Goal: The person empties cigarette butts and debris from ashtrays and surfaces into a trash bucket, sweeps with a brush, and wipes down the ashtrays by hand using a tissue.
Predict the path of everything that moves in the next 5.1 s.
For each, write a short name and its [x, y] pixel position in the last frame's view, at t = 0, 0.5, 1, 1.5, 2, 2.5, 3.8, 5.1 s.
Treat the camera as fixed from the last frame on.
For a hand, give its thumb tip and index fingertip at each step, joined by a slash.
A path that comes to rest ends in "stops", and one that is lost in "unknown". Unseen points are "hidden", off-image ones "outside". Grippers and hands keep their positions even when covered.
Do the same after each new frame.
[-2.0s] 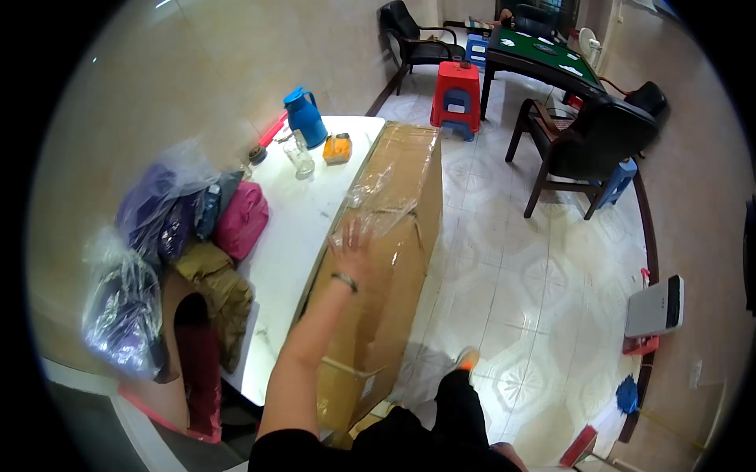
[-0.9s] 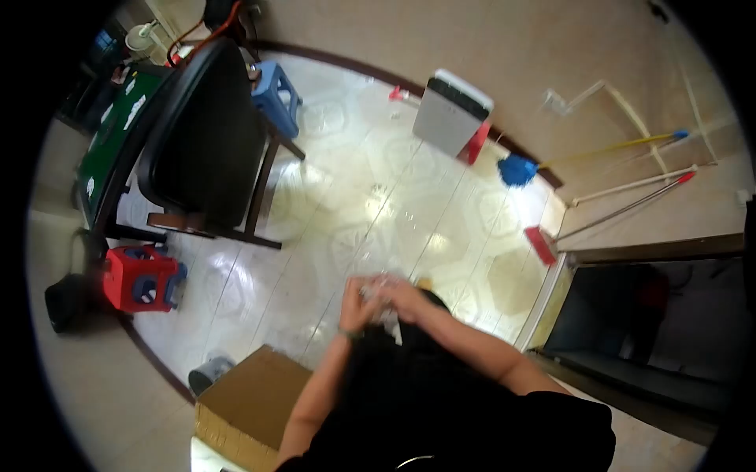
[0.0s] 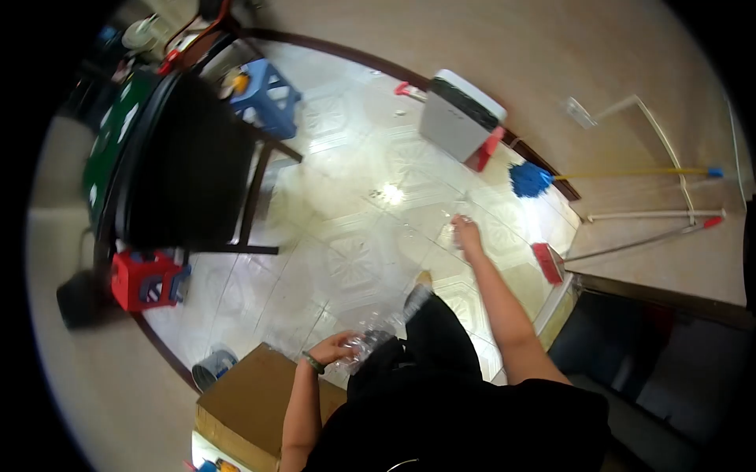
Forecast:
large clear plastic wrapper: [372, 333] [261, 396] [249, 455] outside hidden hidden hidden hidden
small clear plastic scrap: [457, 234] [352, 332] [230, 314] [194, 369] [195, 380] hidden hidden hidden
steel ashtray cup: [118, 267] [118, 267] [118, 267] [118, 267] [118, 267] [118, 267] [130, 297] [203, 369]
left hand: [359, 352]/[364, 338] [266, 420]/[268, 416] [247, 461]/[247, 463] outside [194, 417]/[192, 418] [191, 411]/[192, 411] [120, 311]/[116, 316] [207, 378]/[213, 380]
right hand: [455, 216]/[451, 225] [339, 316]/[345, 330] [227, 318]/[229, 313] [189, 369]/[190, 365] [197, 384]/[200, 381] [162, 311]/[164, 309] [124, 295]/[122, 294] [195, 370]/[200, 370]

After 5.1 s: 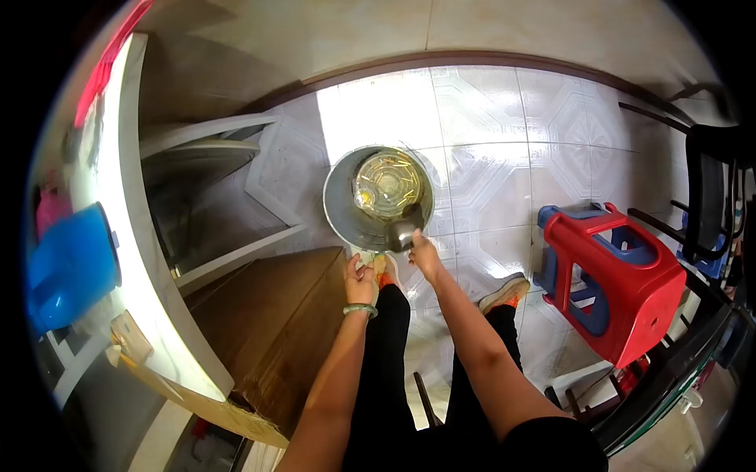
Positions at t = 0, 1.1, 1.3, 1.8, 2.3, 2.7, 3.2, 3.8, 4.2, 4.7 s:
steel ashtray cup: [404, 232] [369, 244] [392, 235] [459, 217] [633, 329] [634, 321] [367, 402] [337, 416] [363, 421] [548, 432]
pink hand brush: [109, 61] [109, 61] [109, 61] [109, 61] [109, 61] [109, 61] [109, 61] [91, 94] [205, 83] [625, 392]
left hand: [372, 265]/[361, 255] [329, 227]/[313, 222] [324, 241]/[309, 237] [346, 317]/[324, 301] [389, 329]/[372, 309] [548, 343]/[541, 315] [355, 435]/[341, 381] [307, 452]/[302, 410] [352, 446]/[354, 408] [546, 440]/[559, 405]
right hand: [417, 230]/[405, 244] [382, 241]/[377, 257] [405, 242]/[395, 252] [460, 255]/[460, 256] [634, 350]/[631, 350] [638, 344]/[639, 343] [423, 327]/[408, 278] [124, 46]/[132, 28] [343, 232]/[370, 188] [598, 397]/[590, 398]

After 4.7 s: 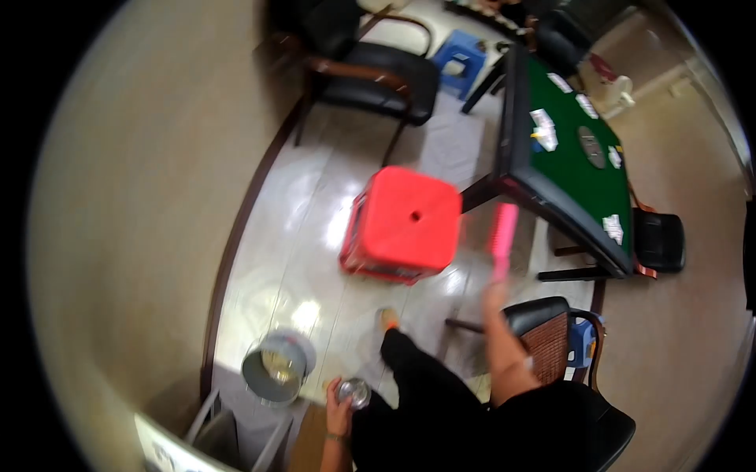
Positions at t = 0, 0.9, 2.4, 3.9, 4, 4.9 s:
red and blue stacked stools: [402, 224] [402, 224] [402, 224] [402, 224] [405, 225] [458, 292]
steel ashtray cup: [353, 393] [399, 346] [332, 451] [412, 221] [412, 221] [485, 297]
pink hand brush: [503, 242] [385, 259] [189, 459] hidden hidden [184, 457]
left hand: [351, 398]/[339, 378] [393, 353]/[381, 334] [319, 465]/[307, 455] [360, 254]/[349, 244] [367, 232]/[352, 221] [454, 286]/[444, 271]
right hand: [488, 278]/[491, 285] [418, 274]/[422, 270] [216, 453]/[227, 453] [443, 216]/[440, 223] [458, 224]/[453, 227] [515, 316]/[499, 316]

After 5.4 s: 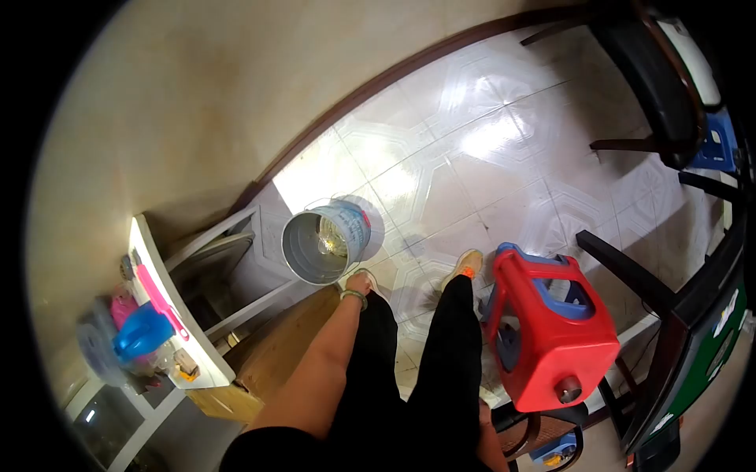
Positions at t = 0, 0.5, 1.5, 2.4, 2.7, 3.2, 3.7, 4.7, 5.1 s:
gray metal bucket: [324, 242] [323, 237] [737, 239] hidden hidden hidden hidden hidden hidden
left hand: [367, 269]/[367, 270] [339, 267]/[339, 272] unknown
right hand: [465, 404]/[467, 395] [466, 384]/[464, 383] [630, 324]/[618, 316] unknown

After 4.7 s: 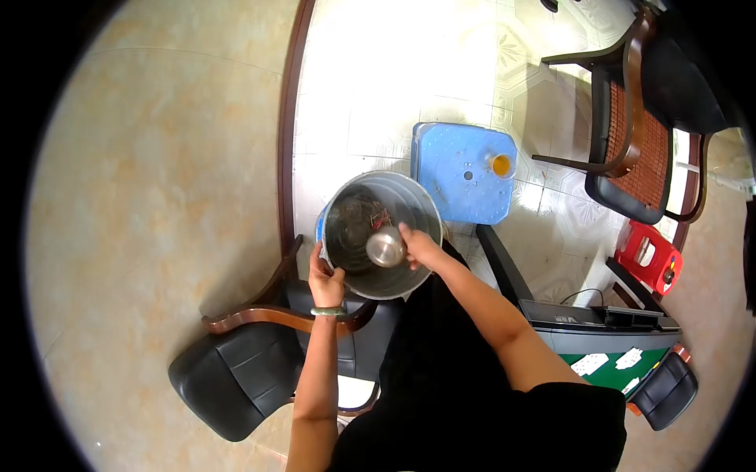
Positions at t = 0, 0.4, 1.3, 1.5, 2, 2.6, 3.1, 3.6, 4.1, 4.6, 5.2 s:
gray metal bucket: [379, 235] [375, 236] [374, 231] [372, 228] [368, 228] [349, 222] [339, 224] [342, 283] [434, 430] outside outside
steel ashtray bowl: [386, 247] [454, 204] [447, 195] [447, 195] [447, 195] [418, 221] [463, 200] [497, 241] hidden hidden hidden
clear plastic cup: [500, 164] [500, 164] [495, 170] [464, 184] hidden hidden hidden hidden hidden hidden hidden
left hand: [339, 270]/[322, 242] [336, 273]/[320, 248] [337, 266]/[322, 242] [336, 265]/[320, 241] [330, 261]/[314, 238] [318, 256]/[301, 236] [306, 258]/[289, 240] [282, 324]/[258, 298] [349, 467]/[369, 457] outside outside
right hand: [402, 225]/[399, 250] [460, 221]/[465, 219] [496, 185]/[499, 180] [470, 207]/[469, 199] [398, 240]/[397, 236] [421, 245]/[423, 240] [455, 224]/[459, 222] [458, 303]/[460, 295] [489, 444]/[488, 436] outside outside

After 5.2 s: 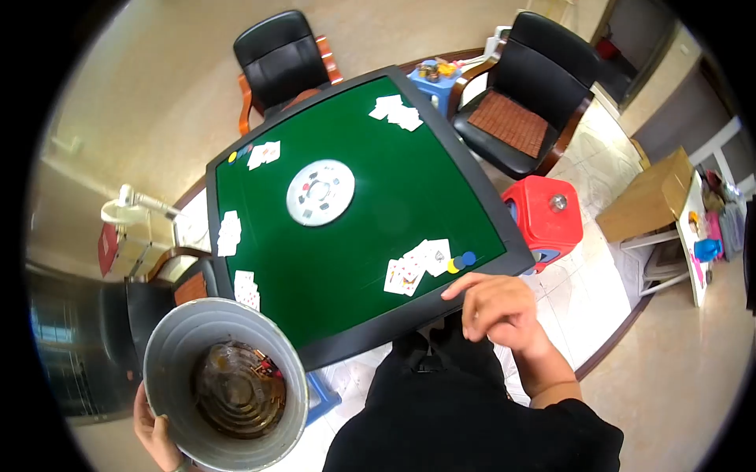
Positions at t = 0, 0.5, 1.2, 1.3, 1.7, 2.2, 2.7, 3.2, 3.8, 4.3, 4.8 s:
gray metal bucket: [226, 385] [463, 195] [673, 170] [667, 166] [645, 128] [603, 63] [541, 43] [475, 45] [394, 67] [388, 96] [391, 85]
left hand: [161, 414]/[145, 382] [493, 137]/[460, 70] [663, 141]/[665, 134] [660, 142]/[661, 137] [640, 114]/[637, 108] [598, 57]/[592, 51] [534, 35]/[527, 33] [491, 56]/[488, 63] [446, 68]/[443, 69] [433, 73]/[426, 80] [433, 73]/[429, 78]
right hand: [490, 328]/[483, 336] [618, 253]/[612, 257] [674, 242]/[670, 242] [672, 230]/[668, 231] [670, 186]/[667, 189] [614, 79]/[612, 84] [554, 44]/[551, 46] [484, 38]/[485, 39] [405, 57]/[404, 58] [392, 81]/[391, 84] [396, 71]/[395, 71]

